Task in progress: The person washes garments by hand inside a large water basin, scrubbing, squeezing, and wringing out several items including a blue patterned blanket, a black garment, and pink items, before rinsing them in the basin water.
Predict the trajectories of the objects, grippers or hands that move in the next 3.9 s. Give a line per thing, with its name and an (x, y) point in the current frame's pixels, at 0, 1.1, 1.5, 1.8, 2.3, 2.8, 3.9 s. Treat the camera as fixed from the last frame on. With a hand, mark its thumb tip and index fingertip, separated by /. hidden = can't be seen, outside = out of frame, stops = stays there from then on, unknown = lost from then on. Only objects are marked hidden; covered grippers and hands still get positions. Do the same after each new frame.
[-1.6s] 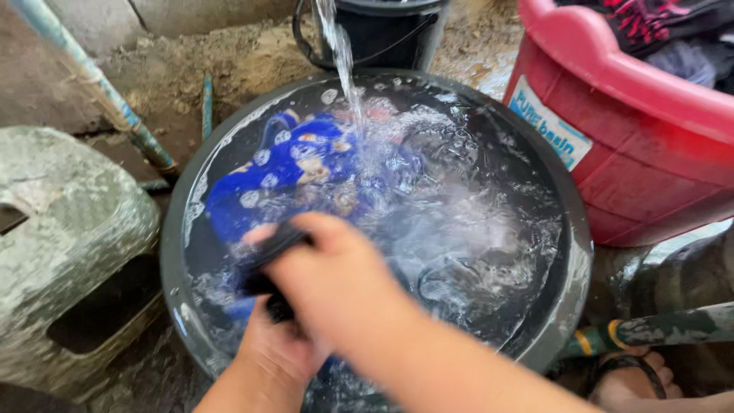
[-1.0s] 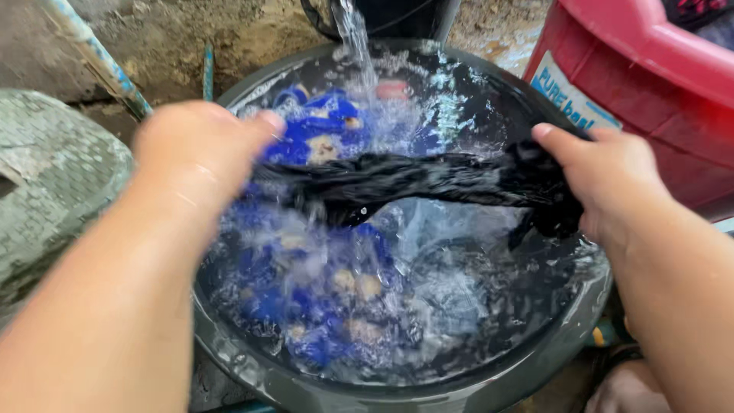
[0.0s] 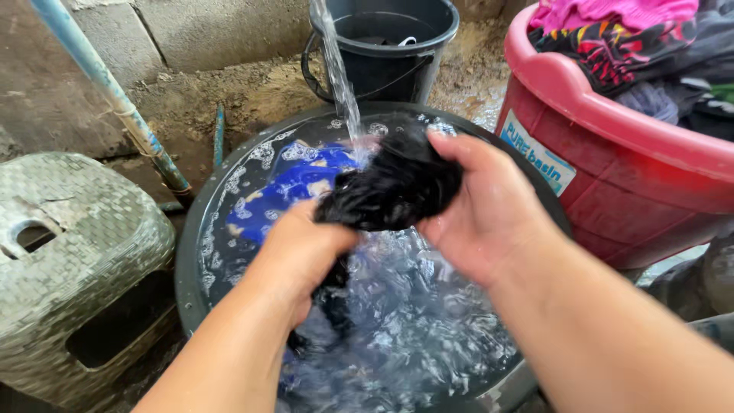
black garment: (384, 195) (376, 240) (371, 206) (353, 289) (368, 29) stops
blue patterned blanket: (292, 193) (292, 193) (292, 193) (292, 193) (292, 193) (311, 237) (293, 210)
gray-blue plaid garment: (401, 298) (401, 298) (401, 298) (401, 298) (401, 298) (398, 293) (363, 231)
left hand: (365, 235)/(355, 210) (401, 217)/(375, 197) (360, 206)/(381, 209) (369, 255)/(391, 260) (393, 359)/(368, 341) (232, 241)/(238, 237) (286, 238)/(304, 238)
right hand: (420, 150)/(402, 159) (406, 173)/(371, 214) (363, 216)/(374, 219) (349, 266)/(367, 254) (497, 64)/(483, 89) (427, 284)/(429, 288) (399, 176)/(390, 181)

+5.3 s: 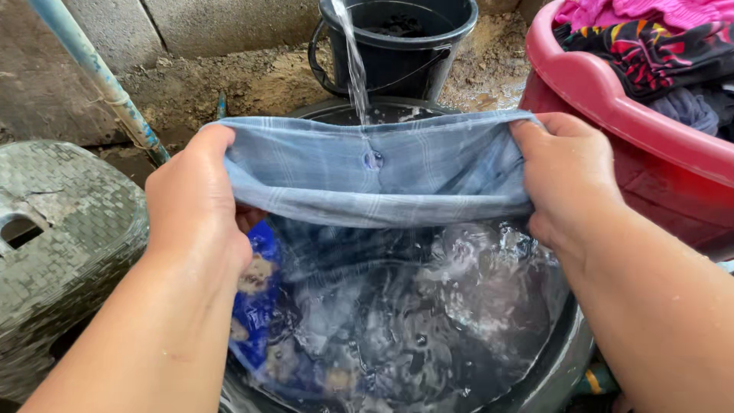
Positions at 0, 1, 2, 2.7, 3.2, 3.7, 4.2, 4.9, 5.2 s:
blue patterned blanket: (258, 293) (258, 293) (258, 293) (258, 293) (258, 293) (258, 293) (317, 228) (324, 246) (321, 237)
gray-blue plaid garment: (376, 178) (370, 245) (309, 216) (347, 249) (331, 292) (467, 204) (415, 22) hidden hidden
pale pink floral garment: (482, 281) (482, 281) (482, 281) (482, 281) (482, 281) (482, 281) (482, 281) (425, 267) (446, 267)
left hand: (223, 131)/(234, 145) (396, 326)/(354, 249) (242, 174)/(298, 170) (343, 207)/(374, 214) (322, 247)/(356, 255) (375, 246)/(388, 271) (359, 280)/(316, 270) (359, 376)/(346, 368) (272, 238)/(271, 233)
right hand: (512, 120)/(502, 124) (390, 202)/(380, 204) (348, 169)/(323, 186) (340, 196)/(351, 205) (290, 285)/(307, 263) (475, 172)/(462, 185) (529, 114)/(519, 118) (396, 293)/(400, 295) (478, 251)/(493, 252)

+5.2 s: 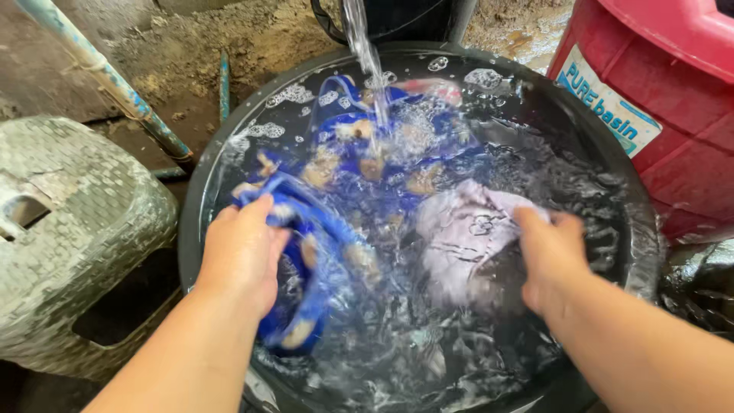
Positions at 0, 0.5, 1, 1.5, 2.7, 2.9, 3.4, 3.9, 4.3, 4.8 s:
pale pink floral garment: (473, 235) (402, 296) (397, 269) (418, 290) (413, 287) (424, 273) (408, 258) (410, 260) (409, 296) (415, 250)
left hand: (281, 205)/(281, 199) (336, 249)/(374, 257) (362, 286)/(349, 281) (360, 267)/(368, 276) (390, 292)/(402, 293) (365, 260)/(371, 257) (385, 334)/(365, 318) (391, 333)/(381, 320) (371, 280)/(373, 278) (357, 289)/(364, 274)
right hand: (507, 211)/(524, 212) (373, 218)/(370, 233) (389, 293)/(377, 291) (469, 267)/(454, 292) (420, 288)/(412, 286) (491, 229)/(506, 219) (442, 316)/(447, 267) (456, 330)/(446, 295) (427, 290)/(413, 270) (465, 284)/(472, 236)

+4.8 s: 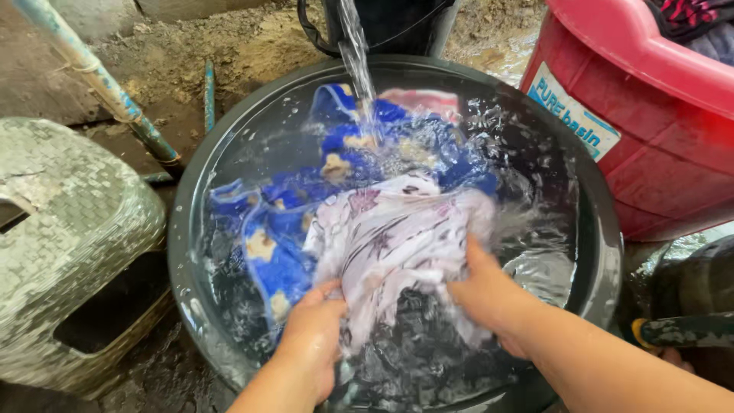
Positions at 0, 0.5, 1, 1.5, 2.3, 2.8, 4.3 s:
pale pink floral garment: (401, 252) (412, 274) (372, 307) (403, 313) (404, 294) (406, 305) (413, 255)
left hand: (345, 293)/(351, 279) (369, 301)/(392, 315) (338, 277)/(356, 279) (363, 298)/(372, 289) (319, 287)/(333, 291) (315, 291)/(326, 287) (337, 227)/(350, 229)
right hand: (449, 285)/(454, 239) (488, 258)/(481, 252) (376, 323)/(368, 302) (430, 271)/(449, 260) (471, 236)/(485, 225) (458, 258)/(472, 242) (463, 253)/(494, 228)

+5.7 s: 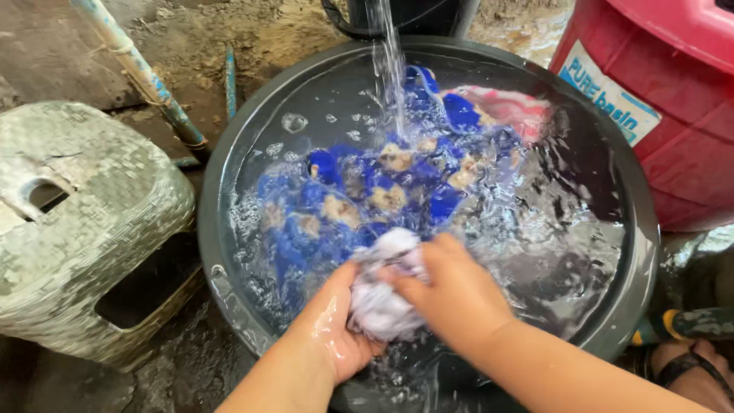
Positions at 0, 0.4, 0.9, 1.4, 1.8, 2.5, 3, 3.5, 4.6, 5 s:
blue patterned blanket: (373, 189) (373, 189) (373, 189) (373, 189) (373, 189) (373, 189) (373, 189) (375, 208) (383, 181) (363, 155)
pale pink floral garment: (388, 285) (410, 288) (397, 278) (423, 312) (389, 151) (357, 192) (364, 263) (541, 166) hidden hidden
plain lilac garment: hidden hidden hidden hidden hidden hidden hidden hidden (458, 314) (436, 222)
left hand: (355, 266)/(377, 272) (363, 280)/(376, 279) (331, 235)/(331, 238) (399, 344)/(373, 307) (350, 194)/(351, 175) (365, 180)/(394, 187) (362, 217)/(397, 225) (395, 265)/(362, 240) (319, 204)/(301, 188) (375, 224)/(408, 243)
right hand: (382, 282)/(411, 269) (429, 279)/(439, 249) (434, 255)/(461, 250) (427, 294)/(436, 274) (435, 79)/(411, 98) (340, 205)/(364, 200) (322, 280)/(338, 252) (526, 112)/(527, 129) (412, 292)/(406, 266) (544, 69)/(528, 96)

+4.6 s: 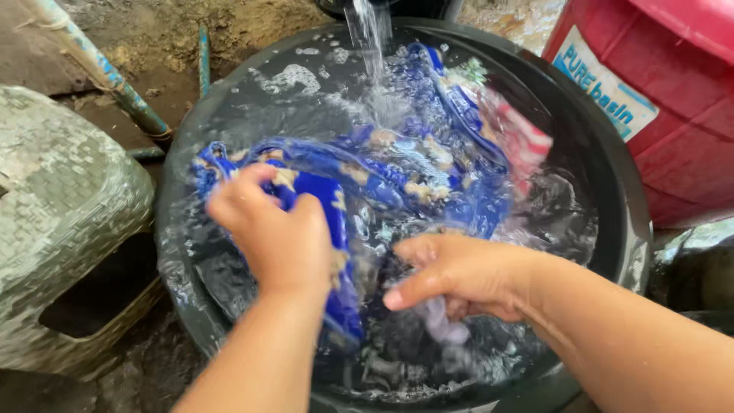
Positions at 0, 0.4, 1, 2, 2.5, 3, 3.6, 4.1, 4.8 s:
blue patterned blanket: (356, 184) (332, 153) stops
plain lilac garment: (442, 319) (419, 224) (382, 253) (363, 135) (341, 241) (370, 249) (375, 206) (390, 278) (386, 147)
dark dotted garment: hidden (417, 127) (405, 189) (401, 197) stops
left hand: (295, 200)/(275, 183) (356, 222)/(391, 241) (387, 292)/(340, 251) (230, 78)/(215, 82) (367, 295)/(364, 300) (287, 137)/(294, 144) (368, 267)/(329, 233) (435, 207)/(431, 202) (206, 74)/(234, 85)
right hand: (394, 297)/(389, 266) (543, 55)/(523, 87) (432, 283)/(462, 218) (562, 65)/(565, 46) (384, 276)/(375, 235) (501, 203)/(489, 209) (430, 260)/(418, 210) (426, 250)/(412, 232) (582, 78)/(580, 91)

